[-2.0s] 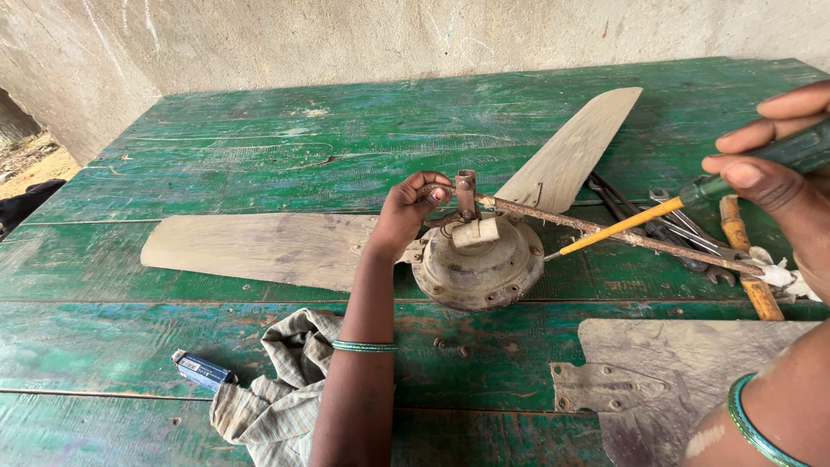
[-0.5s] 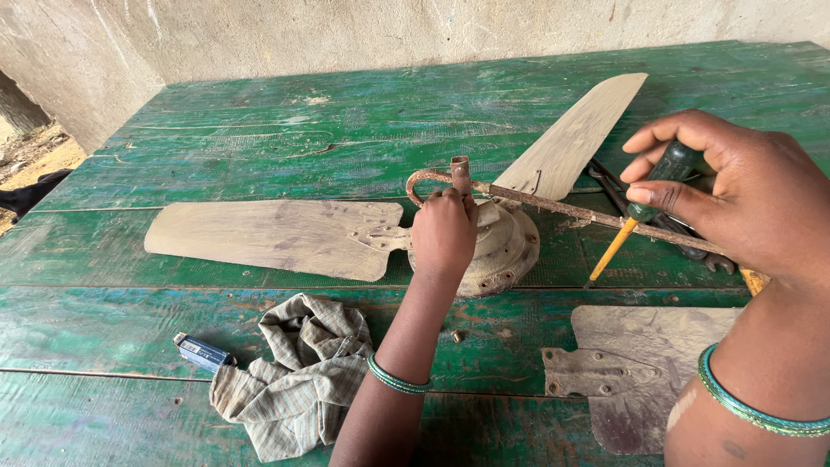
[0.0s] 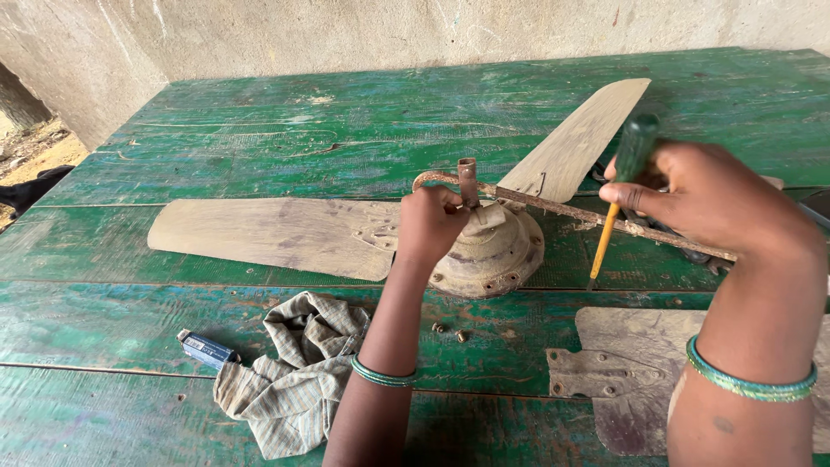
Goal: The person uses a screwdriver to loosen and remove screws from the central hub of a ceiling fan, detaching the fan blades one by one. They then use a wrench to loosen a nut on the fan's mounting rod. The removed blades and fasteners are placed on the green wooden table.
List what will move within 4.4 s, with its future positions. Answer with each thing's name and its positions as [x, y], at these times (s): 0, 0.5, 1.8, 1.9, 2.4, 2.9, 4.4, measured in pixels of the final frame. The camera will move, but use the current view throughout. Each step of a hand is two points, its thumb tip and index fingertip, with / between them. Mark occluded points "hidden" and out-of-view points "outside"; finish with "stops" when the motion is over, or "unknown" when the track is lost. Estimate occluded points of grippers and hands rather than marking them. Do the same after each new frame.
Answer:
green-handled screwdriver with yellow shaft: [617, 198] [479, 323] [503, 323] stops
silver open-ended wrench: [680, 207] [680, 207] [680, 207] [678, 199] [663, 147] [520, 165] [411, 162]
long rusty hooked fan mounting rod: [590, 217] [589, 220] [625, 224] [622, 224] [621, 224] [609, 223] [569, 216]
left hand: [463, 205]/[456, 201] [467, 188]/[471, 162] [453, 159]/[461, 159] [453, 160]/[460, 160] [454, 158]/[460, 158] [459, 160]/[460, 157] [466, 159]/[464, 158]
right hand: [604, 190]/[611, 181] [515, 332]/[503, 319] [671, 197]/[682, 194] [672, 212]/[693, 208] [666, 172]/[663, 171] [556, 189]/[549, 183] [508, 177]/[504, 178]

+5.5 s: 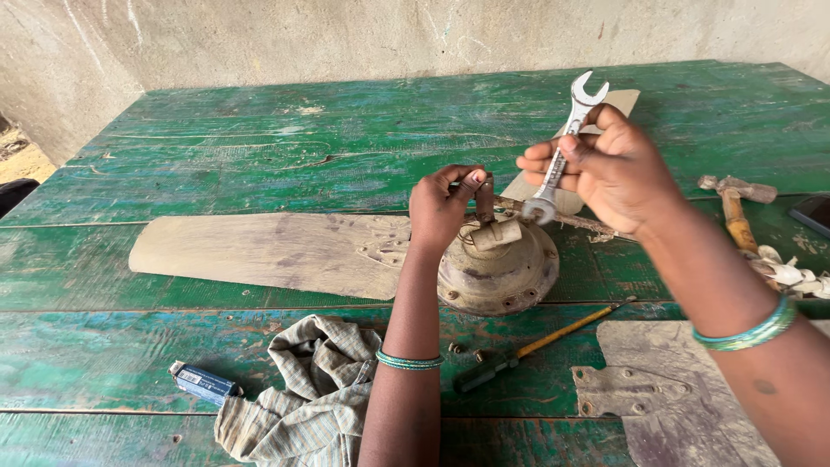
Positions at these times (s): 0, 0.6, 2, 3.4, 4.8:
silver open-ended wrench: [564, 148] [506, 174] [530, 183] [498, 175] [665, 226]
long rusty hooked fan mounting rod: [599, 228] [624, 235] [649, 242] [645, 241] [623, 230]
left hand: [482, 173]/[478, 170] [477, 175]/[480, 168] [484, 187]/[483, 169] stops
right hand: [564, 141]/[564, 127] [505, 175]/[507, 154] [536, 179]/[542, 168] [492, 160]/[494, 132] [618, 232]/[602, 225]

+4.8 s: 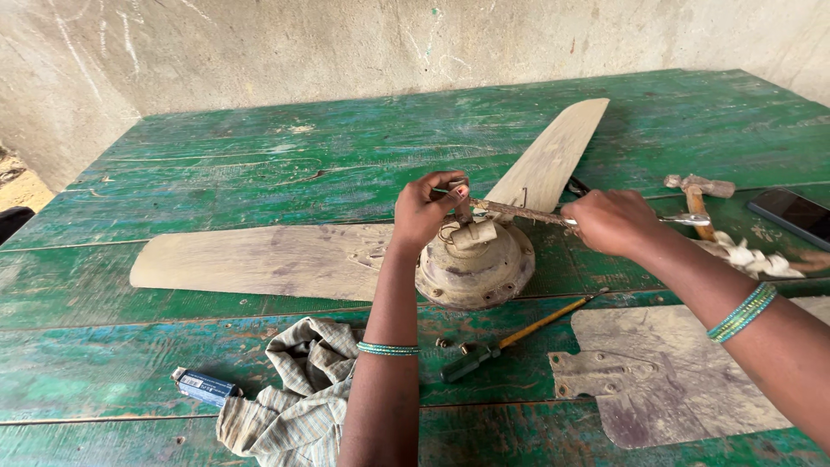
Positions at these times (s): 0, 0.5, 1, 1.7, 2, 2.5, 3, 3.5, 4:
silver open-ended wrench: [629, 221] [649, 215] [647, 249] [631, 281] [628, 282] [597, 287] [559, 159] [523, 164] [498, 186]
long rusty hooked fan mounting rod: [590, 226] [597, 225] [583, 255] [576, 295] [572, 299] [558, 310] [551, 308] [539, 310] [527, 315]
left hand: [464, 189]/[461, 175] [464, 189]/[464, 174] [459, 190]/[452, 165] [455, 189]/[460, 185] [470, 201]/[458, 177] [467, 205]/[456, 170] [469, 202]/[433, 164] [466, 202]/[437, 166] [465, 205]/[440, 167]
right hand: [587, 229]/[574, 223] [602, 223]/[582, 219] [589, 266]/[576, 252] [570, 301]/[577, 284] [566, 302]/[574, 287] [551, 329]/[568, 297] [518, 114]/[526, 141] [535, 103]/[523, 135] [488, 150]/[482, 173]

